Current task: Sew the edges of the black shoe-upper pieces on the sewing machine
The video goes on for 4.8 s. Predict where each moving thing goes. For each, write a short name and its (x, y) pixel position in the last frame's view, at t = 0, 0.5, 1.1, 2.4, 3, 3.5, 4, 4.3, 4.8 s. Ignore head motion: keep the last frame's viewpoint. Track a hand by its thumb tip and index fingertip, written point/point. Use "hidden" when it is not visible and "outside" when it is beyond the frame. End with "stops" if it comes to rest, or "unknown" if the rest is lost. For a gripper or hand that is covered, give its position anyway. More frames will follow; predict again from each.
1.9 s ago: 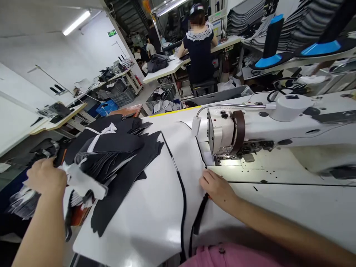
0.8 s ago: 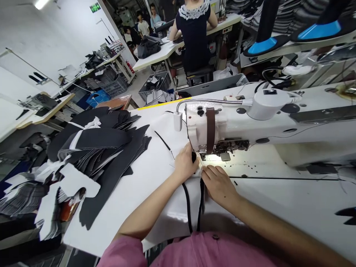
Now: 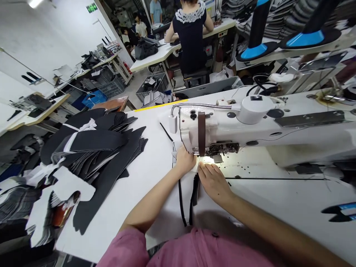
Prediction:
white-lined shoe upper with black edges: (188, 178) (187, 168) (186, 159) (184, 158) (182, 156) (182, 153) (182, 150) (181, 148) (164, 145)
left hand: (194, 153)/(195, 152) (185, 169)/(180, 162) (193, 172)/(198, 164) (197, 170)/(200, 170) (195, 167)/(201, 165) (195, 165)/(198, 167) (191, 164)/(196, 160) (186, 157)/(187, 158) (192, 172)/(197, 165)
right hand: (204, 173)/(198, 167) (201, 181)/(194, 176) (199, 188)/(193, 178) (199, 190)/(193, 174) (199, 181)/(197, 178) (200, 182)/(196, 177) (217, 164)/(214, 161) (217, 169)/(209, 162) (206, 173)/(200, 176)

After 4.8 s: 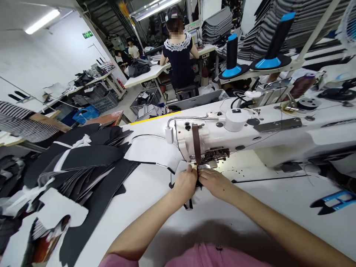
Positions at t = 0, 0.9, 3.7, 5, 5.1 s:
white-lined shoe upper with black edges: (161, 154) (179, 154) hidden hidden hidden
black shoe upper with orange piping and white lining: hidden hidden (147, 214) (176, 215) (175, 223)
right hand: (204, 179)/(199, 182) (201, 184)/(196, 183) (169, 183)/(159, 180) (196, 192)/(184, 189) (197, 194)/(184, 190)

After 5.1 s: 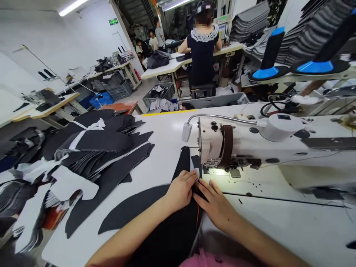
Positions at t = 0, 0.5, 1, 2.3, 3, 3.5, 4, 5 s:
black shoe upper with orange piping and white lining: (179, 226) (181, 227) (180, 231) (185, 225) (184, 224) (180, 220) (185, 208) (187, 162)
curved black fabric strip: (136, 205) (149, 195) (153, 190) (161, 183) (173, 177) (167, 184) hidden hidden
left hand: (189, 188)/(200, 176) (199, 183)/(207, 175) (202, 183)/(211, 176) (203, 187)/(207, 178) (208, 187)/(206, 182) (206, 185)/(206, 179) (205, 185)/(207, 175) (201, 185)/(207, 177)
right hand: (205, 200)/(192, 193) (204, 210)/(195, 200) (207, 211)/(198, 201) (213, 206)/(207, 204) (210, 207)/(203, 196) (209, 202)/(204, 192) (209, 204)/(204, 195) (197, 228)/(203, 194)

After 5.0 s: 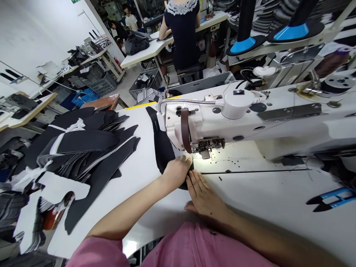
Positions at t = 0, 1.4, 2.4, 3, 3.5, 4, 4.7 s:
black shoe upper with orange piping and white lining: (167, 151) (156, 137) (141, 142) (116, 173) (161, 166) (152, 169) (152, 151)
white notched fabric piece: (64, 186) (64, 186) (31, 201) (35, 197) (37, 201) (20, 210) (120, 182)
left hand: (184, 169)/(190, 161) (185, 152)/(185, 154) (77, 175)/(62, 179) (31, 205)/(34, 200) (45, 196)/(52, 192) (33, 201)/(40, 195) (123, 182)/(130, 182)
right hand: (183, 206)/(187, 177) (175, 187)/(174, 163) (156, 171)/(147, 156) (136, 145)/(133, 147) (175, 182)/(165, 189) (148, 197)/(142, 200) (127, 182)/(133, 178)

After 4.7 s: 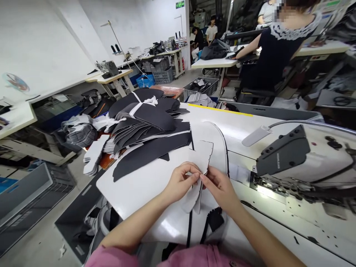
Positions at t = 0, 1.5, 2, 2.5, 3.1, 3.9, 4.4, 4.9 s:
black shoe upper with orange piping and white lining: (212, 159) (212, 159) (207, 180) (222, 194) (224, 193) (233, 175) (231, 176) (229, 173)
white notched fabric piece: (198, 172) (193, 181) (110, 147) stops
left hand: (201, 174)/(202, 177) (154, 154)/(154, 139) (185, 155)/(196, 146) (247, 178)/(246, 171) (247, 173)/(250, 172) (250, 194)/(262, 189) (260, 204)/(260, 202) (257, 200)/(255, 201)
right hand: (201, 175)/(199, 174) (209, 175)/(204, 165) (245, 219)/(224, 207) (258, 209)/(248, 206) (264, 203)/(255, 191) (255, 217)/(247, 199) (258, 225)/(249, 207) (257, 221)/(249, 206)

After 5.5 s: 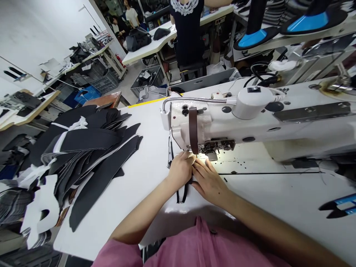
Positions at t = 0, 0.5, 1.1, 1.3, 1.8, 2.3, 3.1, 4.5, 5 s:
black shoe upper with orange piping and white lining: (178, 151) (179, 150) (177, 145) (176, 144) (157, 141) (159, 134) (186, 147) hidden hidden
left hand: (190, 162)/(196, 161) (188, 161)/(193, 162) (184, 154)/(185, 154) (186, 154)/(188, 154) (193, 163)/(194, 162) (194, 164)/(195, 164) (188, 159)/(191, 159) unknown
right hand: (194, 182)/(189, 168) (193, 181)/(190, 167) (222, 158)/(220, 152) (197, 169)/(191, 166) (203, 170)/(196, 172) (201, 171)/(202, 177) (196, 175)/(193, 175) unknown

